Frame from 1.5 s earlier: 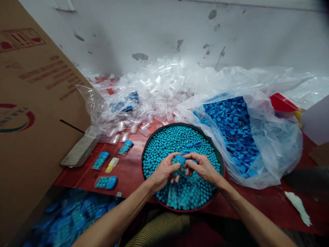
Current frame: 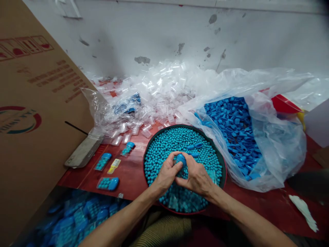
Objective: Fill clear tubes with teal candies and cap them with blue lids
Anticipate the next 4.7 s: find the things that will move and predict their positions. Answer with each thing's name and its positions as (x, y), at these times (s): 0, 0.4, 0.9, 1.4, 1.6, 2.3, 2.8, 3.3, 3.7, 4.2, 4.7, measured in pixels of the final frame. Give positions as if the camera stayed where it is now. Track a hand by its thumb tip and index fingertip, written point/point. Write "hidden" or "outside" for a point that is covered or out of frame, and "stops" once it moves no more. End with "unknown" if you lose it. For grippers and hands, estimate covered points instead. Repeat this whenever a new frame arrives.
clear tube of teal candies: (181, 170) (180, 172) (183, 173) (133, 160) (131, 160) (122, 159) stops
blue lid: (180, 160) (179, 161) (181, 162) (137, 152) (136, 153) (128, 155) stops
clear tube of teal candies: hidden hidden hidden hidden hidden (186, 164) (182, 162) (180, 165) (181, 165) (181, 167) (184, 168)
blue lid: hidden hidden hidden hidden hidden hidden hidden (192, 143) (201, 144) (186, 161) (187, 161)
left hand: (184, 163)/(183, 155) (184, 163)/(183, 157) (185, 163)/(182, 160) (140, 155)/(137, 146) (140, 157)/(139, 148) (186, 163)/(188, 156) (187, 160)/(185, 157) (184, 157)/(183, 157) (186, 162)/(185, 158) (186, 165)/(186, 159) (187, 166)/(187, 159)
right hand: (177, 175)/(180, 153) (178, 181)/(178, 157) (179, 179)/(180, 158) (204, 173)/(192, 167) (201, 183)/(188, 176) (188, 169)/(185, 157) (183, 167)/(184, 162) (196, 147)/(195, 145) (198, 149)/(195, 147) (191, 173)/(187, 161) (193, 164)/(189, 159)

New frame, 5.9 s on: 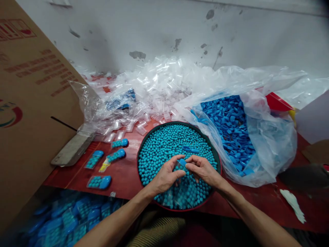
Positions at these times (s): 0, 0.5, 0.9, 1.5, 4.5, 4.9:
blue lid: hidden hidden hidden hidden (192, 110) (205, 108)
left hand: (184, 172)/(185, 157) (183, 165)/(183, 158) (181, 166)/(181, 154) (185, 168)/(186, 155) unknown
right hand: (186, 164)/(185, 164) (184, 173)/(180, 160) (188, 159)/(189, 150) (179, 181)/(181, 155) (194, 114)/(191, 111) (203, 112)/(202, 111)

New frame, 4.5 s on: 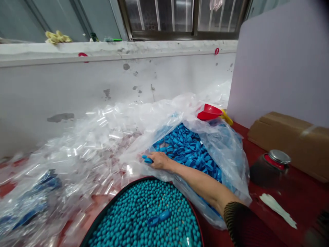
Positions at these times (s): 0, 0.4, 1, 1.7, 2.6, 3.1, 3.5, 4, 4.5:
clear tube of teal candies: (189, 238) (189, 238) (189, 238) outside outside outside outside outside outside
blue lid: (159, 218) (159, 218) (159, 218) (159, 218) (153, 233) outside outside outside outside
blue lid: (148, 159) (157, 153) hidden hidden hidden hidden hidden hidden hidden
right hand: (151, 163)/(147, 160) (155, 161)/(156, 158) (172, 228)/(169, 222) outside outside/(149, 237) outside outside outside outside

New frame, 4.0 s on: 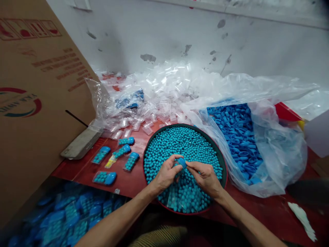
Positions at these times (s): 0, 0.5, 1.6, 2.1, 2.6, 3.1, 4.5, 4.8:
clear tube of teal candies: (178, 172) (179, 169) (136, 156) (114, 165) stops
blue lid: (181, 163) (183, 163) (141, 148) (121, 158) stops
clear tube of teal candies: (195, 198) (195, 198) (195, 198) (184, 192) (180, 159) (183, 163) (180, 164) (179, 164)
left hand: (183, 166)/(183, 159) (185, 168)/(185, 157) (145, 152)/(143, 143) (183, 179)/(189, 168) (186, 163)/(186, 159) (185, 164)/(187, 160) (189, 160)/(187, 157) (189, 160)/(186, 156)
right hand: (188, 169)/(182, 165) (192, 162)/(189, 151) (195, 188)/(190, 172) (202, 188)/(195, 173) (188, 157)/(186, 148) (191, 139)/(190, 143) (222, 153)/(219, 153) (234, 146)/(232, 144)

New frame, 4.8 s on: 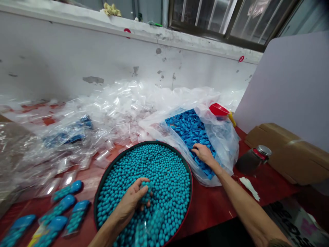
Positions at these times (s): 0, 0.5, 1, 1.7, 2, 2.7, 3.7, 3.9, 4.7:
clear tube of teal candies: (145, 192) (145, 192) (145, 190) (146, 195) (146, 198) (145, 195) (148, 198) (147, 203) (146, 194)
blue lid: hidden hidden (191, 152) (148, 182) (148, 185) (156, 185) (151, 185) (147, 189) (147, 181)
left hand: (150, 185)/(149, 182) (149, 185)/(150, 179) (148, 184)/(150, 178) (150, 191)/(153, 180) (150, 191)/(152, 179) (149, 192)/(150, 183) (151, 193)/(152, 177) (150, 192)/(152, 182) (149, 183)/(148, 172)
right hand: (193, 150)/(192, 149) (193, 148)/(191, 146) (191, 154)/(188, 151) (157, 190)/(147, 186) (155, 190)/(150, 187) (162, 189)/(155, 186) (156, 189)/(151, 188) (154, 192)/(149, 194) (147, 210)/(147, 175)

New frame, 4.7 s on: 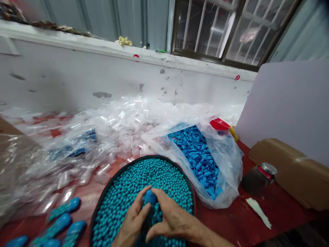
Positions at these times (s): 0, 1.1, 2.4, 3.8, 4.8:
clear tube of teal candies: (149, 213) hidden outside stops
blue lid: (150, 198) hidden (54, 244) stops
clear tube of teal candies: outside outside (147, 209) stops
right hand: (150, 231)/(151, 190) outside/(154, 237) (155, 184)/(156, 176) (187, 171)/(187, 171) (169, 187)/(176, 189)

